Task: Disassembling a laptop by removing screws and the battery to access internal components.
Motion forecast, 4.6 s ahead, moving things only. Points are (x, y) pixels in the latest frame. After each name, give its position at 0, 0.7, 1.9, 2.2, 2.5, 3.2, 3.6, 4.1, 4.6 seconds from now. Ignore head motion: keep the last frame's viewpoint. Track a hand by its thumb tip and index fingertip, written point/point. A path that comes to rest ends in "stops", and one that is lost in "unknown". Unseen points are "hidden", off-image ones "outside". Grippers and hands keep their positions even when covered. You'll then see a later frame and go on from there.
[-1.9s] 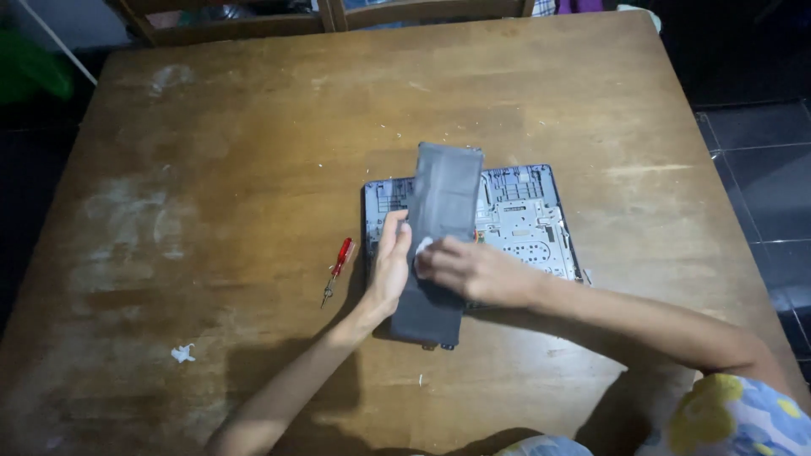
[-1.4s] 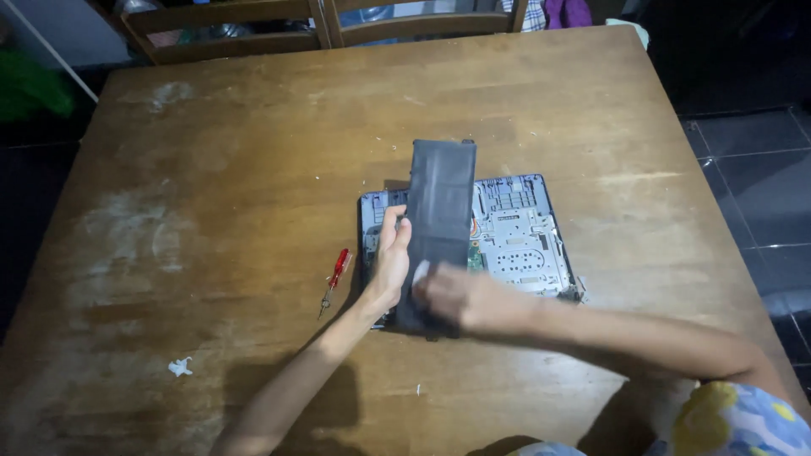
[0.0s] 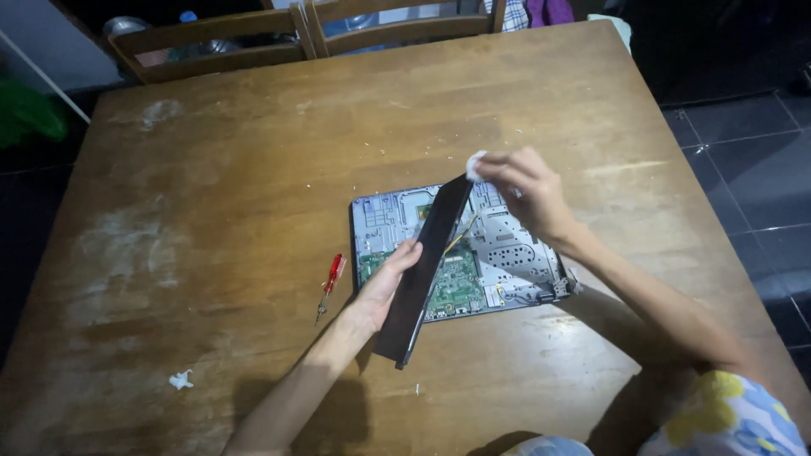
black laptop battery: (426, 269) (423, 240) (422, 249) (430, 250) (425, 245) (423, 247) (414, 233) (425, 259) (436, 295)
crumpled white cleaning wipe: (475, 166) (399, 289) (463, 164) (428, 264) (449, 194) (404, 313) (412, 319) (410, 300) hidden
left hand: (423, 244)/(427, 240) (427, 220)/(454, 235) (395, 225)/(459, 224) (411, 228)/(455, 227) (408, 227)/(455, 233) (382, 209)/(452, 213) (362, 200)/(430, 192) (393, 214)/(453, 221) (400, 239)/(467, 258)
right hand: (489, 175)/(475, 170) (421, 306)/(401, 305) (466, 178)/(456, 168) (423, 281)/(413, 277) (452, 208)/(445, 199) (410, 333)/(399, 328) (417, 334)/(410, 335) (418, 313)/(411, 311) (404, 204)/(406, 203)

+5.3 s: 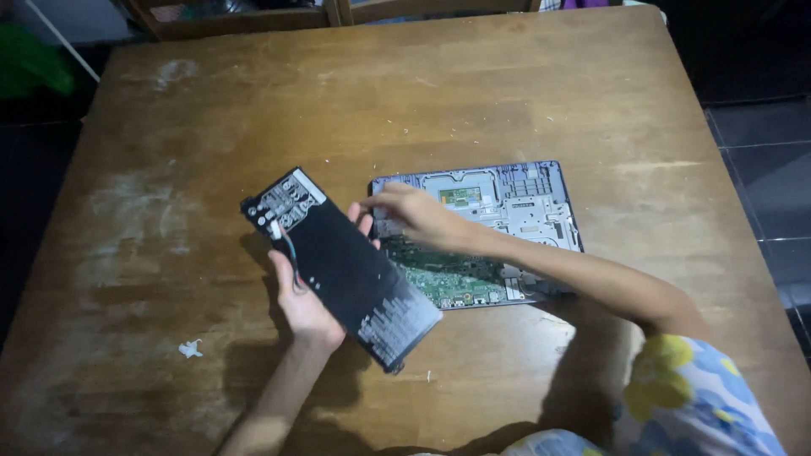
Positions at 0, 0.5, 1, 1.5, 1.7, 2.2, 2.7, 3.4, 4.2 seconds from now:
black laptop battery: (342, 267) (466, 161) (471, 189) (478, 193) (479, 193) (478, 194) (476, 202) (469, 196) (469, 196)
left hand: (271, 238)/(320, 208) (332, 152)/(393, 141) (384, 209)/(376, 176) (389, 216)/(382, 175) (389, 214)/(384, 174) (390, 211)/(387, 173) (391, 211)/(394, 182) (396, 216)/(398, 189) (388, 219)/(385, 191)
right hand: (379, 212)/(362, 207) (541, 169)/(543, 153) (517, 160)/(525, 150) (522, 165)/(530, 159) (523, 163)/(531, 159) (522, 168)/(529, 162) (555, 180)/(552, 164) (571, 212)/(559, 201) (568, 214)/(566, 203)

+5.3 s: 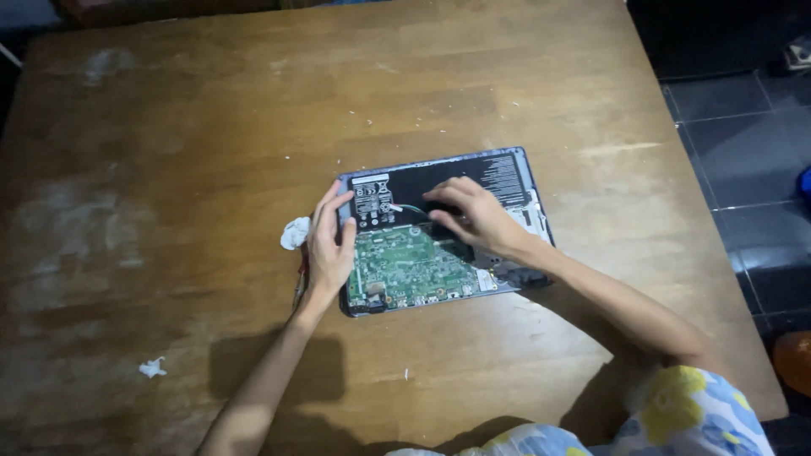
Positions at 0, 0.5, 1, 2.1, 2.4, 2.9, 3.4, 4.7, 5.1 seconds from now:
red-handled screwdriver: (302, 271) (302, 271) (301, 263) (397, 251) (421, 229) (416, 230) (417, 231) (410, 240) (412, 241)
left hand: (350, 219)/(351, 192) (346, 219)/(348, 194) (313, 271)/(296, 268) (381, 251)/(392, 250) (383, 260)/(387, 248) (380, 245)/(377, 243) (340, 228)/(342, 221) (374, 247)/(387, 208) (372, 244)/(390, 207)
right hand: (429, 214)/(426, 198) (400, 220)/(397, 215) (464, 213)/(455, 207) (403, 250)/(402, 241) (427, 223)/(433, 222) (426, 237)/(431, 225) (430, 234)/(431, 220) (420, 247)/(421, 236) (423, 248)/(425, 236)

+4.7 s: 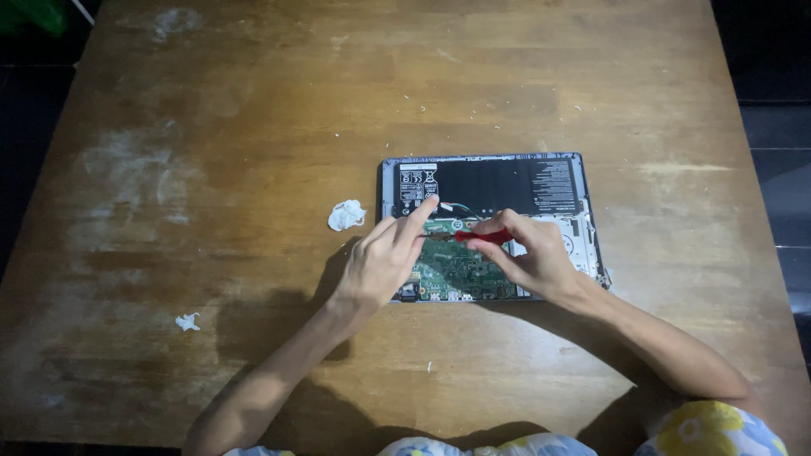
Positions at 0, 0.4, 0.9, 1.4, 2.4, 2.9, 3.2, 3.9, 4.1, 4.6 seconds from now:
red-handled screwdriver: (461, 236) (462, 237) (453, 231) (466, 225) (462, 235) (453, 235) (450, 239) (438, 212) (436, 187) (410, 189)
left hand: (416, 237)/(437, 200) (414, 234)/(441, 199) (410, 235)/(431, 198) (415, 244)/(406, 203) (418, 243)/(421, 212) (409, 241)/(408, 218) (406, 235)/(410, 216) (403, 226)/(389, 190) (360, 209)/(378, 193) (359, 218)/(391, 206)
right hand: (466, 244)/(469, 233) (468, 245)/(472, 234) (459, 241)/(461, 228) (479, 230)/(482, 215) (475, 240)/(474, 231) (465, 242)/(463, 231) (457, 243)/(451, 234) (440, 225)/(438, 211) (422, 195)/(422, 187) (395, 199)/(398, 191)

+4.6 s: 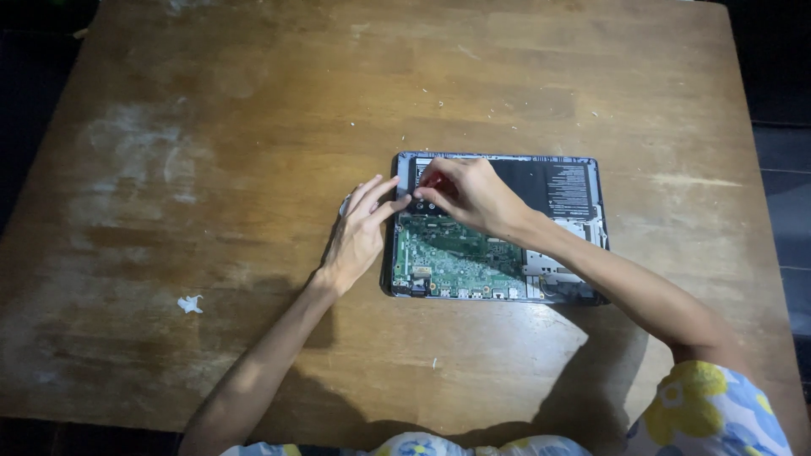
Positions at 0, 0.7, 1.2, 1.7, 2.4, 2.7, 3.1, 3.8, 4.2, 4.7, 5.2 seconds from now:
right hand: (417, 193)/(421, 186) (417, 197)/(419, 190) (422, 200)/(419, 193) (407, 193)/(406, 175) (412, 187)/(400, 175) (406, 189)/(424, 184) (410, 197)/(410, 182) (421, 186)/(415, 177) (413, 188)/(417, 188) (408, 182)/(418, 182) (418, 178)/(428, 188)

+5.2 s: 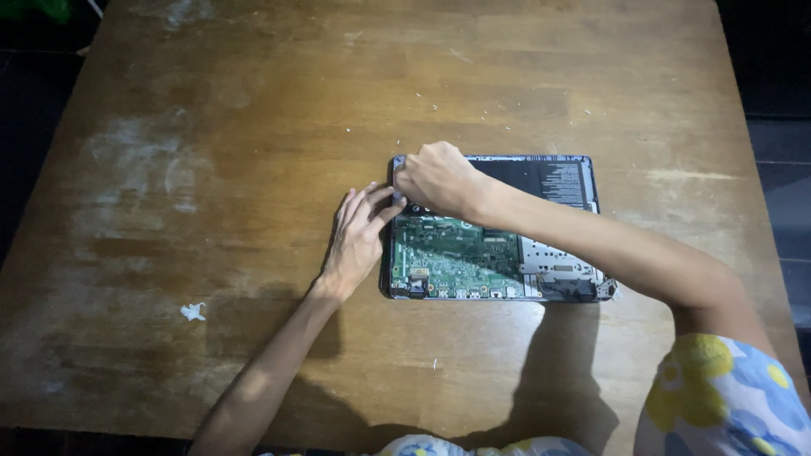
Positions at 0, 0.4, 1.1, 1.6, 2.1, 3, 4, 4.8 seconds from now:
left hand: (375, 220)/(407, 201) (375, 218)/(404, 204) (375, 219)/(395, 197) (377, 221)/(397, 204) (376, 224)/(398, 204) (376, 224)/(397, 202) (405, 203)/(388, 194) (397, 194)/(392, 188)
right hand: (413, 180)/(423, 189) (410, 188)/(413, 191) (403, 184)/(400, 190) (402, 190)/(393, 190) (406, 191)/(396, 185) (397, 197)/(395, 186) (382, 196)/(370, 175) (406, 192)/(392, 187)

